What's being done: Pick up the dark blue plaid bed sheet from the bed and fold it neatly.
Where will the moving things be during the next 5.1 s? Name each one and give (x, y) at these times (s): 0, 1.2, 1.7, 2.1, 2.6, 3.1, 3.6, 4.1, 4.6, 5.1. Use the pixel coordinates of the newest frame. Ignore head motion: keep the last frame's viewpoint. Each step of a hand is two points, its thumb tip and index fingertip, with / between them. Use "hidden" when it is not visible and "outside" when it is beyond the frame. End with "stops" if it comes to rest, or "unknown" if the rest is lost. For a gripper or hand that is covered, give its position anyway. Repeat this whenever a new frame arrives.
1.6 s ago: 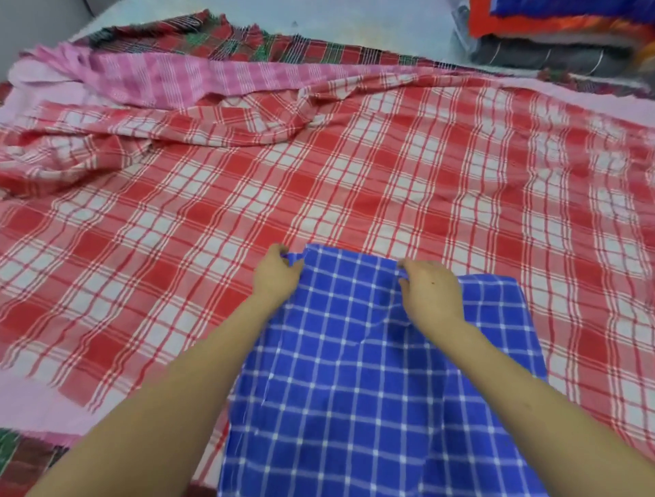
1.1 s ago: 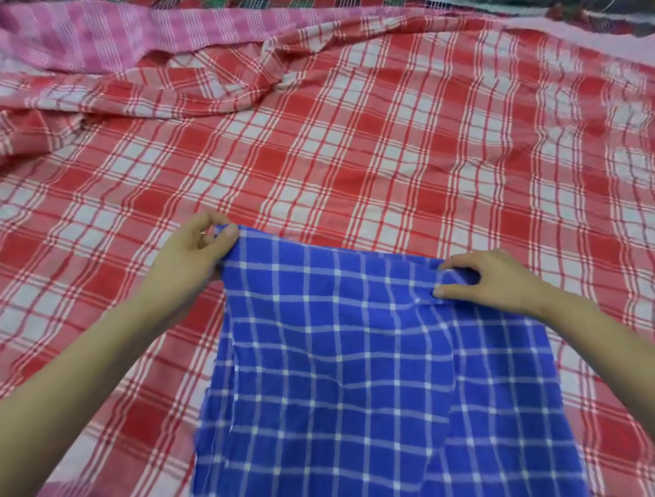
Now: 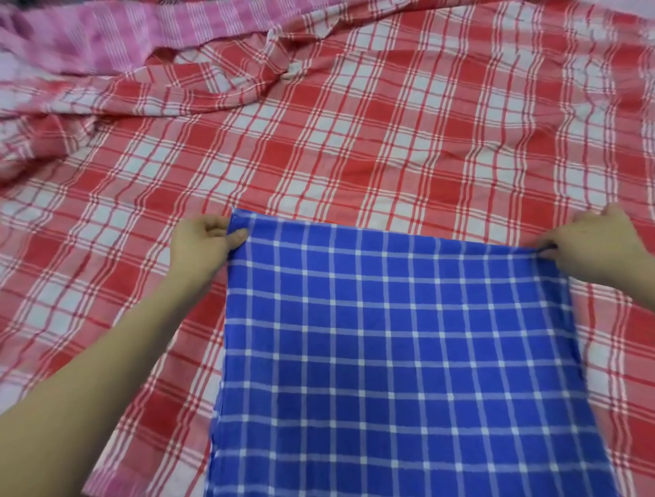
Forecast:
dark blue plaid bed sheet: (399, 379) outside outside outside (402, 402) (400, 435) (398, 416) (421, 417) (390, 326) (365, 329)
left hand: (247, 234)/(244, 236) outside outside (236, 346)/(228, 322) (253, 242)/(238, 238) (325, 471)/(321, 464) outside (217, 368)/(221, 372) (257, 232)/(247, 249) (461, 365)/(452, 326)
right hand: (536, 240)/(521, 240) outside outside outside (567, 250)/(548, 246) outside/(510, 490) outside outside (559, 236)/(557, 240) (573, 358)/(581, 369)

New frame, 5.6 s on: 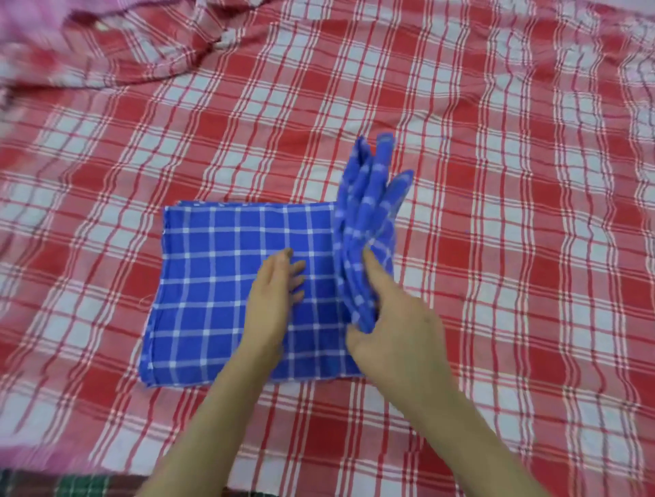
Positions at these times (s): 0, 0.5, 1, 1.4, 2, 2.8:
dark blue plaid bed sheet: (302, 282) (260, 296) (256, 298) (120, 282) (132, 315) hidden
left hand: (287, 254)/(295, 249) (278, 209)/(267, 194) (282, 339)/(291, 318) (81, 304)/(129, 316) (77, 366)/(87, 400) unknown
right hand: (352, 319)/(357, 235) (277, 351)/(281, 302) (333, 294)/(345, 274) (91, 336)/(149, 297) (185, 314)/(233, 304) outside

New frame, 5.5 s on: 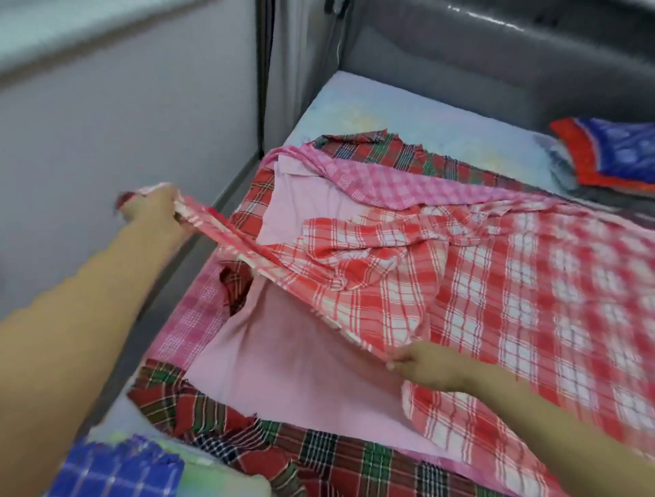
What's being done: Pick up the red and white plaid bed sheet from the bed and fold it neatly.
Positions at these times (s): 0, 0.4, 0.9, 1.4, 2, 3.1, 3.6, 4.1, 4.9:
red and white plaid bed sheet: (501, 307) outside outside outside outside outside outside outside hidden
left hand: (184, 185)/(177, 186) outside/(635, 173) outside outside unknown
right hand: (383, 362)/(372, 357) (566, 424)/(542, 402) outside outside outside outside outside outside unknown

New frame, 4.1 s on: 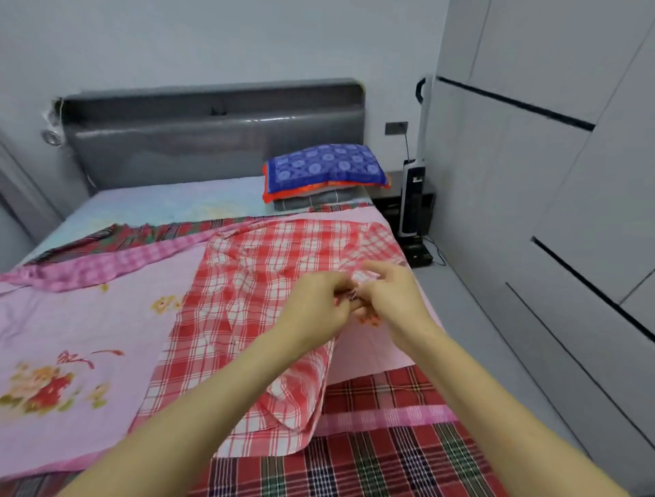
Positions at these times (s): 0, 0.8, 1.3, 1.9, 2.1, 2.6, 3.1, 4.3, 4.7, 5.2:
red and white plaid bed sheet: (261, 307) (256, 339) (252, 323) (304, 242) (307, 252) (318, 269) (330, 263) (314, 361) (323, 318) (276, 337)
left hand: (349, 295)/(359, 295) (338, 242)/(332, 234) (311, 197)/(285, 177) (247, 191)/(241, 204) (246, 205)/(244, 220) (293, 248)/(288, 256) (280, 279)/(279, 275) (257, 266)/(256, 278) (177, 334)/(181, 342) (7, 293)/outside
right hand: (365, 295)/(363, 263) (342, 248)/(333, 193) (303, 162)/(303, 186) outside/(281, 19) outside/(283, 10) outside/(325, 32) outside/(404, 19) (289, 235)/(332, 259) (285, 98)/(313, 151) (346, 252)/(368, 281)

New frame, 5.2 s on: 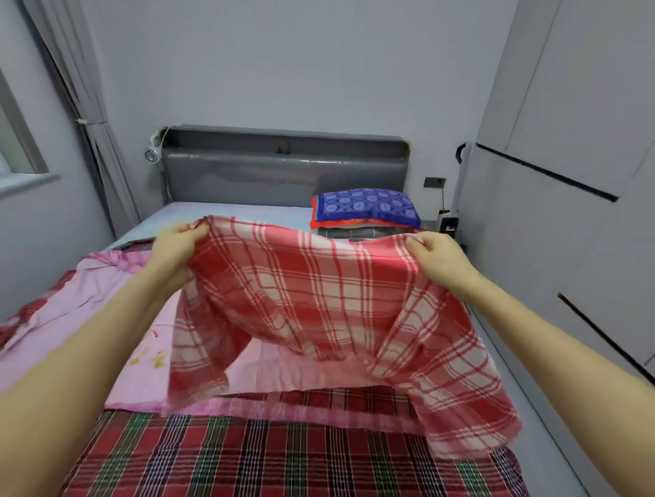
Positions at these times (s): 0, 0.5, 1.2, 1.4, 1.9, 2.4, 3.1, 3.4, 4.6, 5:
red and white plaid bed sheet: (333, 313) (300, 315) (249, 220) (235, 107) (209, 151) (208, 342) (195, 441) (228, 401) (307, 453) (305, 459)
left hand: (213, 229)/(214, 232) (31, 133)/(43, 139) (87, 54)/(93, 65) outside (7, 6)/(3, 10) (15, 435)/(62, 406) outside (243, 442)/(243, 445) (406, 392)/(403, 388) (401, 415)/(397, 407)
right hand: (405, 239)/(417, 260) (447, 231)/(436, 215) (354, 101)/(349, 100) outside (353, 65)/(346, 56) (400, 444)/(383, 423) outside outside outside outside

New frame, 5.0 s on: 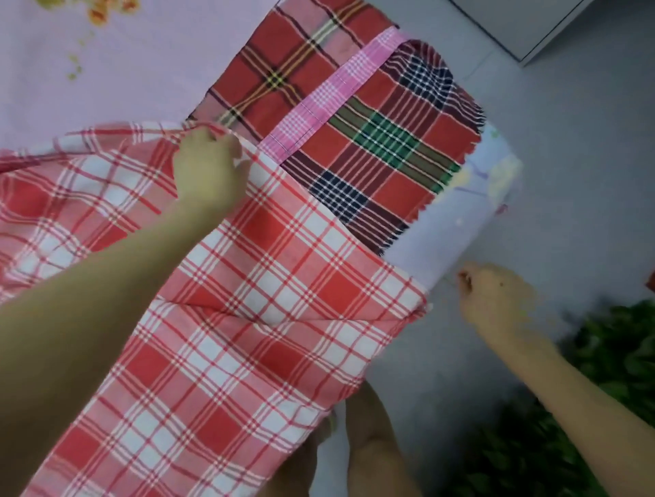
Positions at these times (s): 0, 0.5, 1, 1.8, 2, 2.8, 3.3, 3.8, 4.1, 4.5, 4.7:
red and white plaid bed sheet: (194, 318) (159, 319) (118, 339) (108, 346) (99, 356) (112, 385) (146, 360) (186, 314) (189, 292) (170, 298) (140, 298)
left hand: (245, 159)/(231, 150) (253, 387)/(234, 386) (238, 367)/(238, 357) (266, 431)/(284, 405) (272, 465)/(284, 471) (200, 400)/(185, 391) (137, 243)/(149, 213) (214, 150)/(210, 144) (235, 166)/(239, 157) (253, 188)/(253, 192) (209, 183)/(195, 189)
right hand: (467, 276)/(465, 279) (383, 442)/(361, 429) (316, 381)/(313, 383) (292, 438)/(298, 433) (284, 461)/(288, 467) (382, 478)/(406, 492) (443, 370)/(449, 378) (461, 339)/(455, 338) (452, 323)/(452, 312) (262, 211)/(275, 161) (257, 164)/(255, 163)

